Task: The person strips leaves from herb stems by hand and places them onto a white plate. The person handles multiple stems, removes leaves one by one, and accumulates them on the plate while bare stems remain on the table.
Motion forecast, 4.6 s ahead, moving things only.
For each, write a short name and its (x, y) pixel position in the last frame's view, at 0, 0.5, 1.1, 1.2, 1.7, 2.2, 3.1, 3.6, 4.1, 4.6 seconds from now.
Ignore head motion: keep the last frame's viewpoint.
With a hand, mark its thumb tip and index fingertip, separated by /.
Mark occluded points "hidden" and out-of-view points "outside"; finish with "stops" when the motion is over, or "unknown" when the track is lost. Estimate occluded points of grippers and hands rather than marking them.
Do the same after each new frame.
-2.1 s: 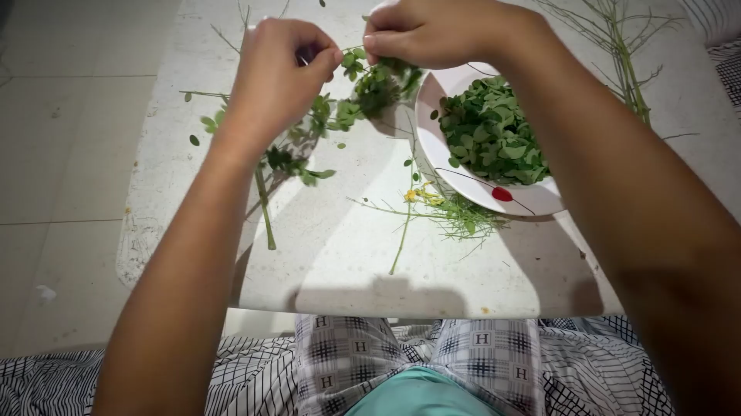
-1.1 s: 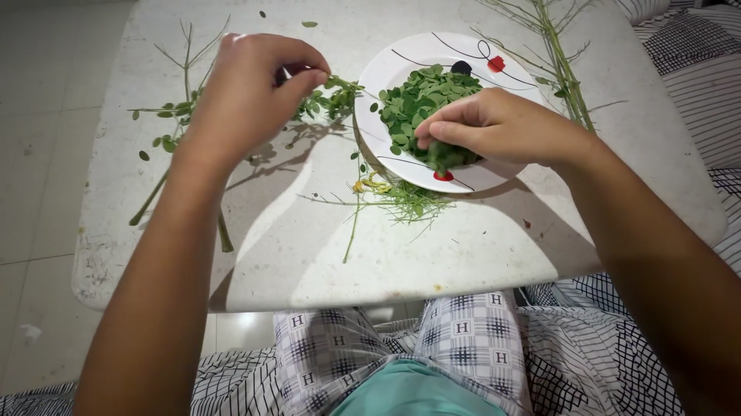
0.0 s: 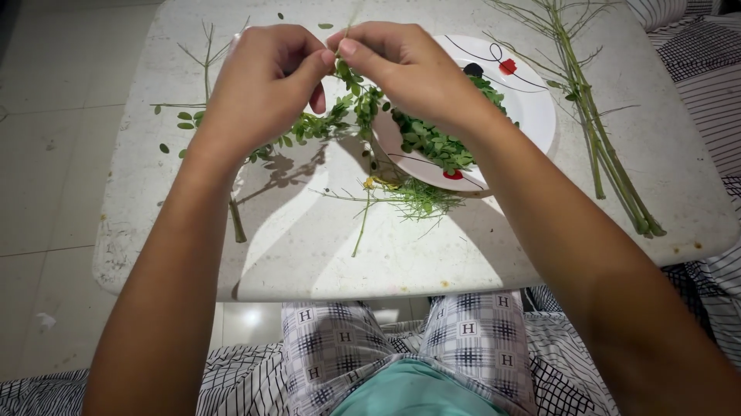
leafy herb stem: (289, 121) (292, 116) (244, 98) (246, 101) (250, 98) (243, 79) (253, 90) (267, 150) (251, 143) (246, 147)
left hand: (331, 54)/(327, 73) (333, 53)/(332, 55) (316, 42)/(317, 47) (317, 44)/(314, 50) (319, 31)/(317, 46) (324, 30)/(317, 33) (304, 21)/(302, 30) (300, 11)/(293, 13) outside/(260, 4) (223, 15)/(228, 15)
right hand: (335, 41)/(319, 41) (348, 68)/(353, 74) (381, 79)/(382, 76) (408, 100)/(409, 94) (384, 77)/(378, 69) (352, 76)/(353, 104) (429, 99)/(417, 100) (314, 102)/(298, 85) (304, 126)/(285, 104) (333, 130)/(307, 92)

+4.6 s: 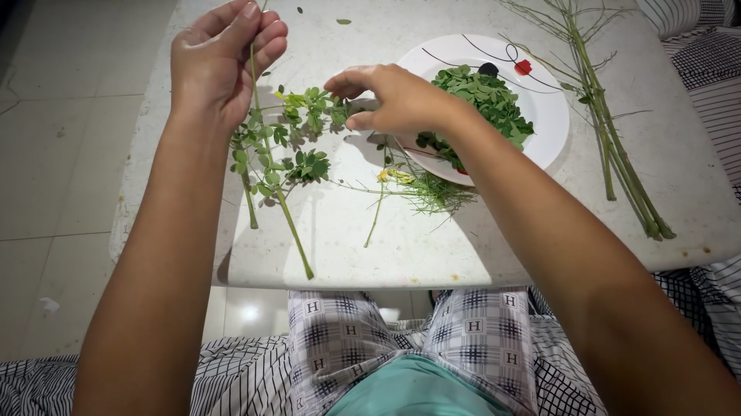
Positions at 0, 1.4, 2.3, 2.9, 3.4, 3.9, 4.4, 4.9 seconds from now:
leafy herb stem: (264, 139) (313, 159) (316, 154) (301, 146) (323, 145) (332, 147) (334, 142) (336, 149)
left hand: (248, 6)/(253, 6) (363, 117)/(358, 108) (371, 98)/(364, 99) (343, 90)/(337, 90) (361, 92)/(358, 91) (353, 79)/(350, 69) (350, 90)/(349, 77) (357, 123)/(347, 122)
right hand: (351, 125)/(327, 86) (387, 95)/(373, 94) (381, 99)/(387, 115) (447, 103)/(445, 126) (474, 115)/(456, 114) (388, 98)/(383, 88) (352, 110)/(356, 109) (364, 104)/(368, 107)

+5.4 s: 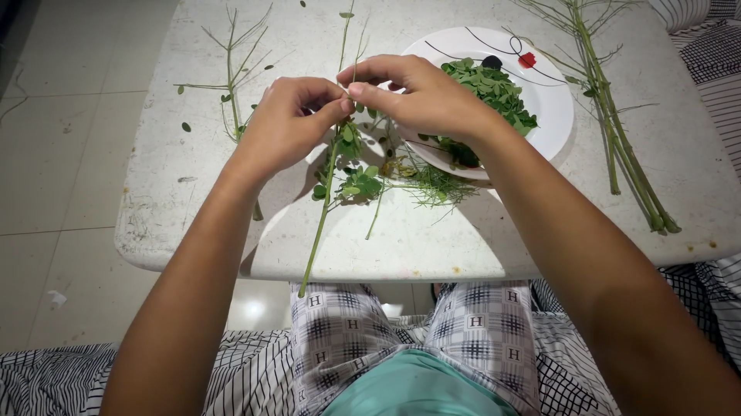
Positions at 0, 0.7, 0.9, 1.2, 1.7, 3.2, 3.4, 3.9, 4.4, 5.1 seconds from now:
leafy herb stem: (337, 139) (342, 139) (337, 141) (312, 141) (321, 126) (330, 115) (329, 114) (321, 108) (320, 109) (326, 117)
left hand: (349, 104)/(347, 108) (345, 88)/(342, 92) (338, 90)/(334, 101) (308, 76)/(311, 83) (304, 48)/(309, 59) (337, 102)/(331, 109) (334, 95)/(342, 106) (327, 77)/(335, 89) (329, 78)/(309, 73) (330, 78)/(335, 75)
right hand: (353, 90)/(342, 78) (346, 106)/(345, 98) (346, 102)/(351, 95) (366, 96)/(364, 95) (457, 127)/(450, 125) (343, 56)/(331, 66) (354, 63)/(338, 73) (358, 91)/(360, 78) (351, 83)/(357, 81) (345, 85)/(347, 81)

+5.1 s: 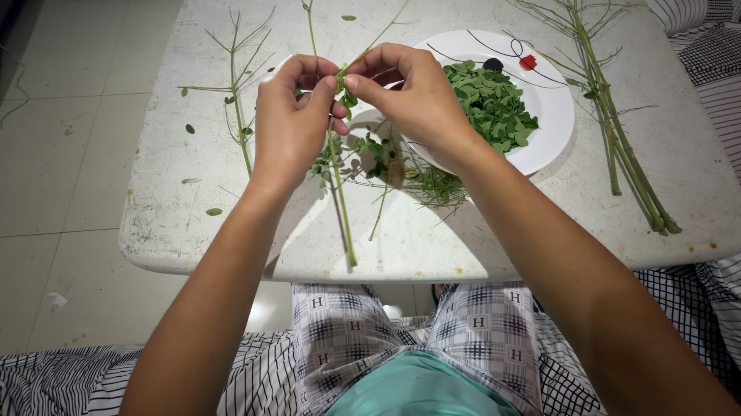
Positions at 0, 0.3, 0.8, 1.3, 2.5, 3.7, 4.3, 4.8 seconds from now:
leafy herb stem: (328, 116) (329, 116) (316, 111) (312, 108) (330, 80) (273, 58) (268, 67) (272, 70)
left hand: (332, 76)/(337, 74) (335, 74)/(338, 74) (339, 74)/(336, 76) (322, 57)/(326, 62) (314, 36)/(322, 22) (329, 57)/(335, 58) (329, 60)/(335, 60) (341, 58)/(343, 61)
right hand: (346, 83)/(349, 80) (347, 82)/(352, 81) (352, 85)/(354, 81) (397, 76)/(399, 71) (365, 156)/(365, 151) (351, 86)/(354, 93) (357, 77)/(340, 93) (364, 76)/(348, 92)

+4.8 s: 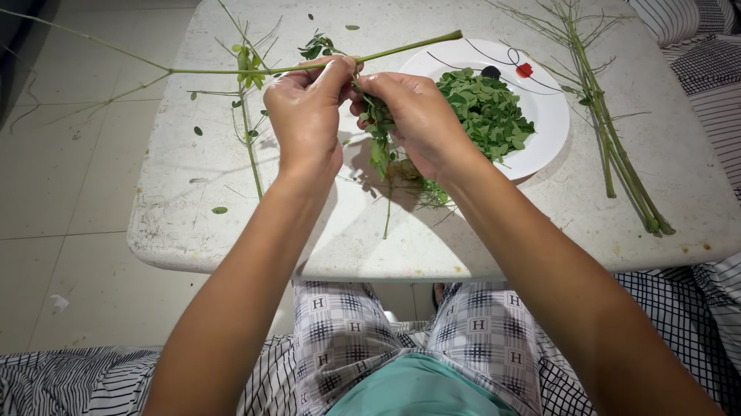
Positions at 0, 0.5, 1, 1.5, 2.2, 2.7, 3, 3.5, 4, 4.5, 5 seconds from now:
leafy herb stem: (278, 70) (235, 50) (279, 32) (347, 63) (354, 65) (359, 59) (367, 60) (361, 68) (336, 56) (343, 58) (359, 56)
left hand: (346, 60)/(348, 63) (311, 25)/(308, 29) (325, 21)/(330, 27) (382, 75)/(388, 79) (350, 71)/(340, 93) (365, 71)/(373, 95) (380, 83)/(381, 86) (370, 93)/(361, 96) (347, 79)/(344, 79) (353, 72)/(348, 87) (369, 68)/(359, 88)
right hand: (368, 78)/(352, 93) (377, 115)/(374, 138) (475, 109)/(474, 119) (496, 106)/(490, 92) (423, 89)/(402, 85) (397, 99)/(397, 81) (393, 91)/(400, 86) (391, 82)/(395, 90) (405, 94)/(405, 96) (387, 63)/(373, 72) (383, 74)/(365, 97)

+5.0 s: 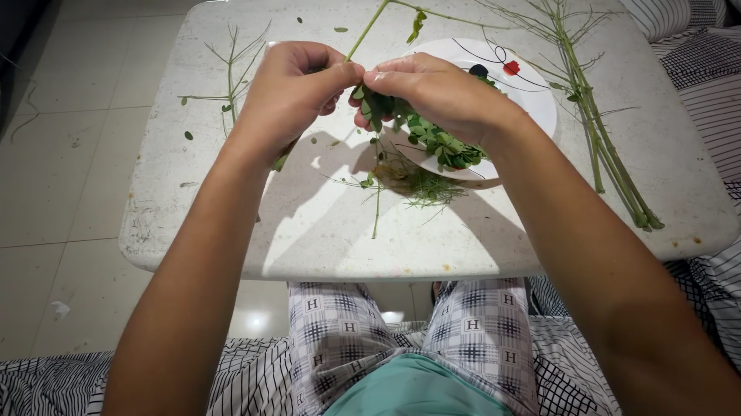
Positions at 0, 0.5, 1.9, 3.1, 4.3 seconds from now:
leafy herb stem: (348, 58) (329, 49) (331, 120) stops
bare branched herb stem: (233, 116) (233, 116) (233, 116) (240, 117) (306, 131)
small pile of thin green twigs: (425, 186) (425, 186) (425, 186) (415, 186) (347, 164)
left hand: (359, 70)/(350, 89) (340, 62)/(339, 72) (404, 123)/(413, 111) (251, 154)/(249, 129) (232, 154)/(178, 129)
right hand: (373, 76)/(357, 99) (388, 87)/(387, 112) (477, 150)/(475, 133) (397, 228)/(444, 180) (380, 223)/(429, 180)

